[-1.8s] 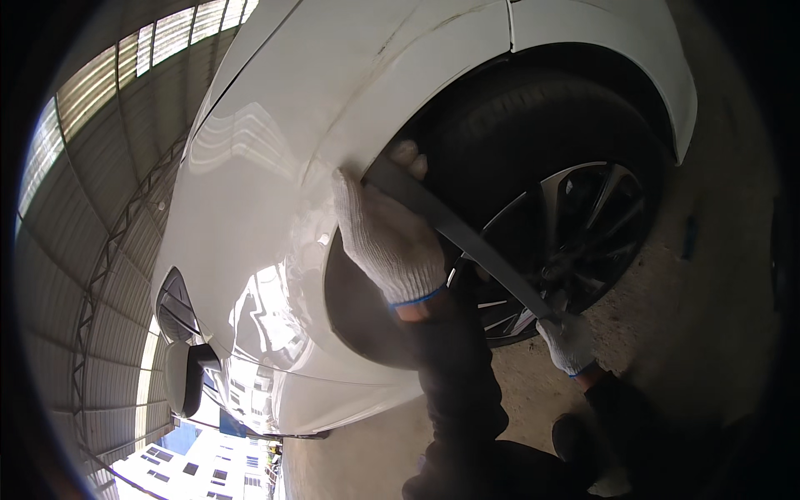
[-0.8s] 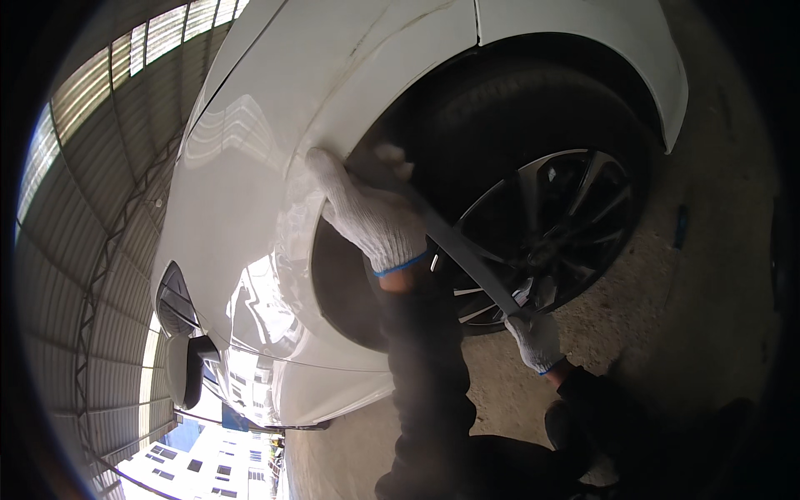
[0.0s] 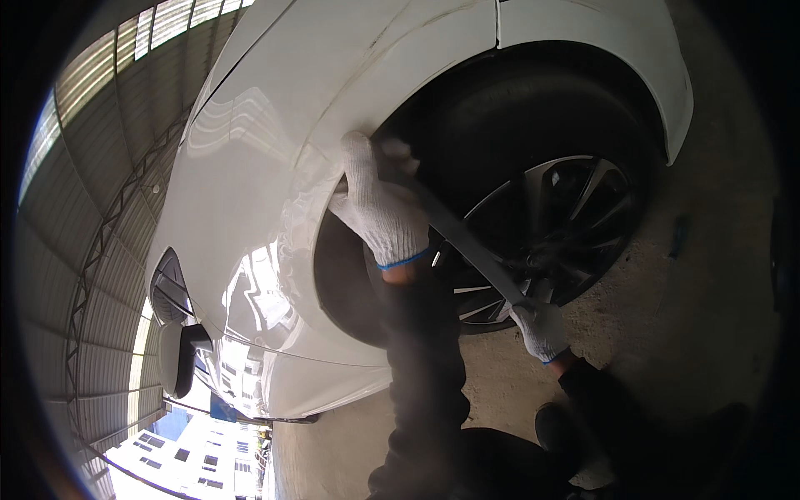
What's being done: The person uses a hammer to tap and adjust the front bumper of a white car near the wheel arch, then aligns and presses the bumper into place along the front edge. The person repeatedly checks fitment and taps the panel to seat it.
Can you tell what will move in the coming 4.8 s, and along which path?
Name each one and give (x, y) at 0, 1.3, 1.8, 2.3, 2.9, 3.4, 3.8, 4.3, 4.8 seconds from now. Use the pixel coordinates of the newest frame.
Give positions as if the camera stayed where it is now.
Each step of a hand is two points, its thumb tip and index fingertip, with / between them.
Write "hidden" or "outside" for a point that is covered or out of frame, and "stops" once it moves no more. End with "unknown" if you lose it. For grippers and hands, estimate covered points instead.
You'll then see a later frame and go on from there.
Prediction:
long flat metal pry bar: (470, 247) (463, 258) (471, 256) (472, 251) (466, 247) (470, 249) (470, 245) (482, 259) (605, 277)
left hand: (347, 135)/(364, 129) (366, 137)/(376, 137) (354, 140)/(380, 139) (324, 157)/(367, 141) (328, 167)/(364, 146) (305, 183)/(347, 144) (307, 183)/(350, 143) (356, 274)/(306, 239) (445, 152)/(428, 53)
right hand: (509, 312)/(518, 302) (503, 326)/(507, 333) (502, 321)/(508, 319) (509, 312)/(515, 300) (509, 307)/(517, 303) (518, 312)/(525, 311) (516, 308)/(524, 303) (544, 323)/(552, 343) (628, 310)/(647, 325)

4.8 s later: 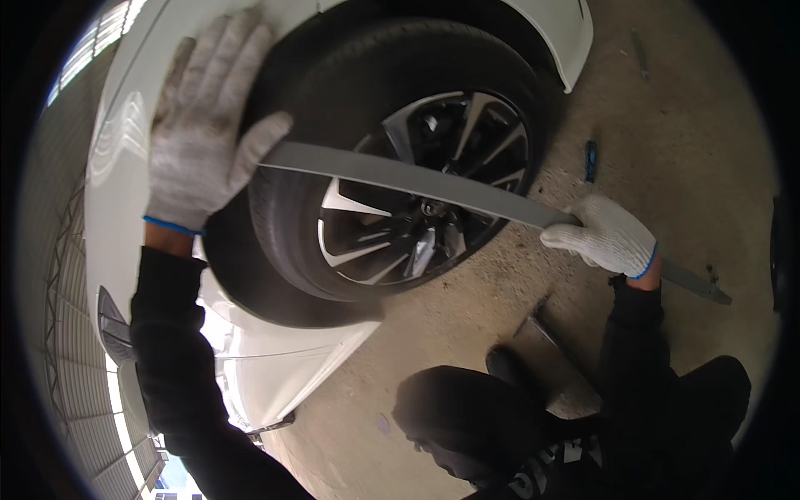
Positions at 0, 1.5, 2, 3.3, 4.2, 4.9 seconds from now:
long flat metal pry bar: (506, 206) (511, 270) (540, 270) (467, 286) (376, 345) (376, 345)
metal pick hammer: (562, 352) (562, 352) (562, 352) (562, 352) (564, 344) (336, 291)
right hand: (540, 236)/(568, 249) (514, 306)/(525, 289) (528, 298)/(535, 281) (522, 289)/(525, 282) (562, 324)/(571, 320) (419, 263)/(423, 259)

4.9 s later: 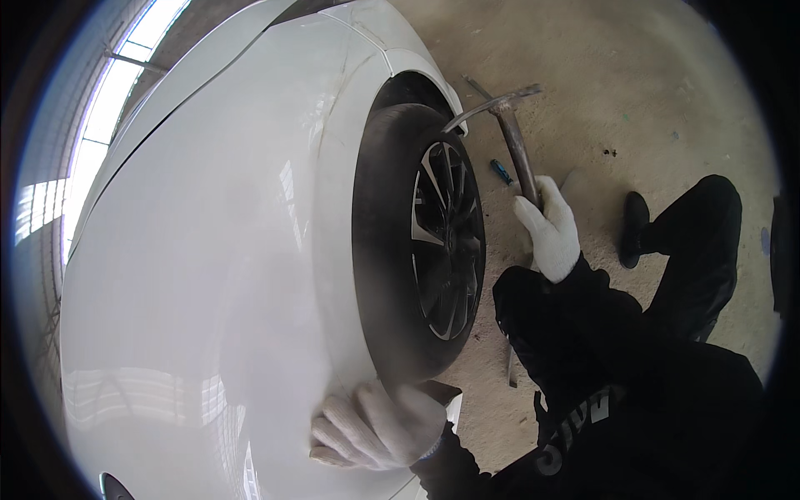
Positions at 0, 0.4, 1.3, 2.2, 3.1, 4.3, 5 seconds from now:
metal pick hammer: (520, 162) (494, 184) (423, 197) (475, 205) (501, 208) (451, 353) (485, 354)
left hand: (376, 400)/(355, 398) (381, 400)/(354, 397) (391, 395)/(363, 411) (380, 396)/(366, 403) (399, 371)/(361, 380) (390, 404)/(343, 421) (389, 409)/(344, 423)
right hand: (511, 192)/(502, 212) (505, 183)/(479, 224) (427, 221)/(405, 257) (474, 212)/(452, 258) (489, 159)/(504, 194) (444, 343)/(459, 331) (452, 348)/(475, 333)

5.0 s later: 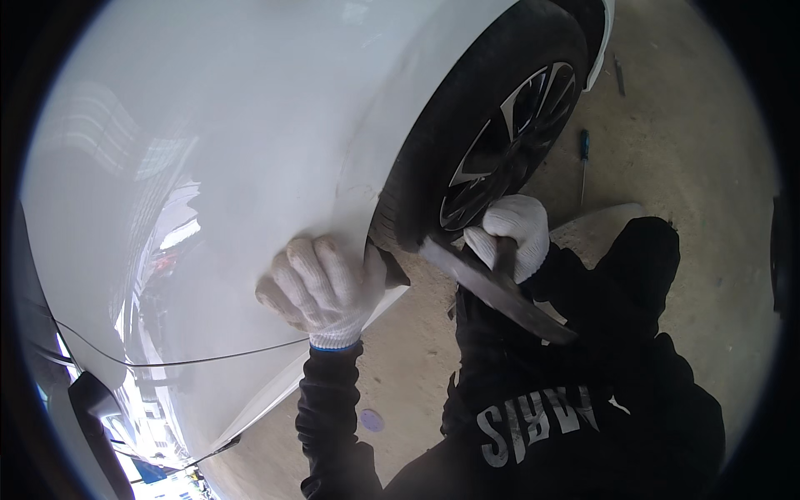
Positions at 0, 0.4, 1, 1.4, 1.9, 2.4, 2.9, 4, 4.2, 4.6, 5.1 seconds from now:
metal pick hammer: (504, 265) (507, 303) (519, 301) (465, 230) (502, 296) (524, 235) (520, 222) (552, 211) (564, 199) (564, 189) (609, 128)
left hand: (351, 249)/(301, 232) (348, 253)/(298, 235) (351, 254)/(303, 239) (355, 251)/(308, 235) (350, 260)/(309, 242) (353, 261)/(350, 226) (386, 158)/(409, 69) (522, 16)/outside (507, 11)/outside (454, 50)/outside (515, 22)/outside
right hand: (461, 235)/(490, 241) (450, 238)/(487, 244) (447, 224)/(467, 222) (448, 214)/(478, 223) (449, 214)/(475, 223) (503, 225)/(522, 227) (501, 208)/(505, 205) (552, 202)/(535, 215) (557, 200)/(542, 207) (553, 189)/(537, 191) (613, 108)/(598, 114)

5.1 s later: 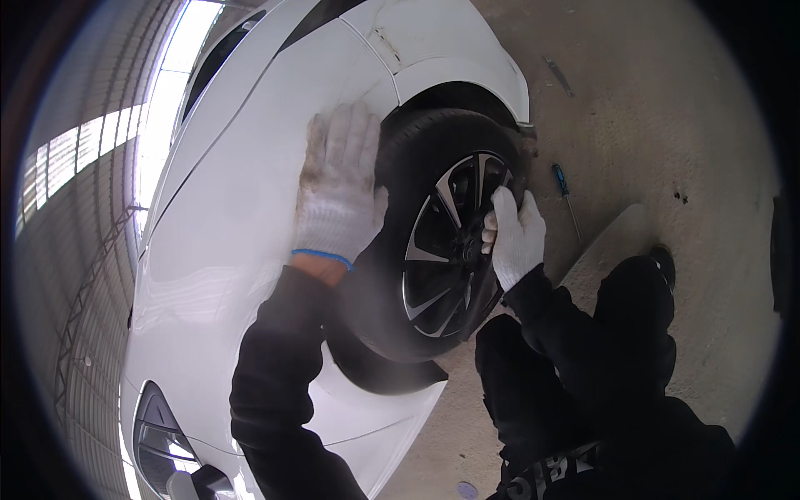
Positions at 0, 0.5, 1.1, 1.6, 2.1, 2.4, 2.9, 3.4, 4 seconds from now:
metal pick hammer: (512, 206) (494, 139) (476, 158) (415, 143) (415, 148) (409, 153) (423, 137) (475, 149) (429, 141)
left hand: (381, 187)/(376, 118) (353, 264)/(315, 217) (372, 171)/(343, 129) (352, 225)/(298, 211) (355, 220)/(297, 210) (355, 221)/(298, 211) (356, 224)/(300, 210) stops
right hand: (503, 187)/(499, 197) (488, 143)/(469, 147) (459, 162)/(438, 159) (420, 162)/(412, 164) (411, 168)/(400, 162) (408, 169)/(408, 175) (412, 167)/(411, 170) (396, 172)/(402, 169) (406, 173)/(402, 168)

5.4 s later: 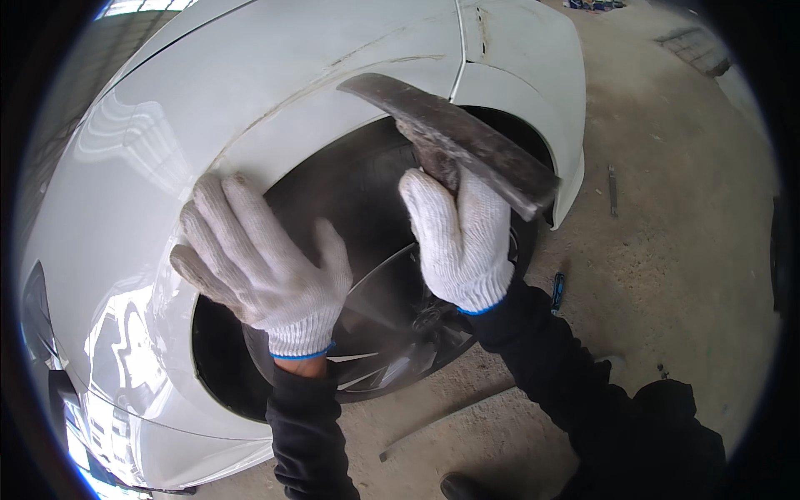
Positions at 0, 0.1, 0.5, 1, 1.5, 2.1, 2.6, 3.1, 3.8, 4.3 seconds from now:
metal pick hammer: (440, 165) (451, 170) (516, 184) (535, 188) (556, 208) (592, 234) (560, 256) (520, 277) (316, 443) (272, 424)
left hand: (310, 229)/(232, 178) (308, 232)/(229, 181) (309, 232)/(230, 186) (313, 229)/(235, 184) (415, 156)/(355, 84) (287, 224)/(202, 188) (240, 349)/(185, 382) (257, 284)/(170, 296) (223, 364)/(156, 358) (223, 387)/(156, 382)
right hand: (431, 190)/(434, 194) (456, 191)/(445, 195) (457, 188)/(451, 201) (467, 171)/(451, 186) (567, 195)/(521, 220) (635, 193)/(602, 167) (606, 192)/(592, 172) (549, 230)/(489, 213) (314, 460)/(308, 432) (248, 460)/(265, 436)

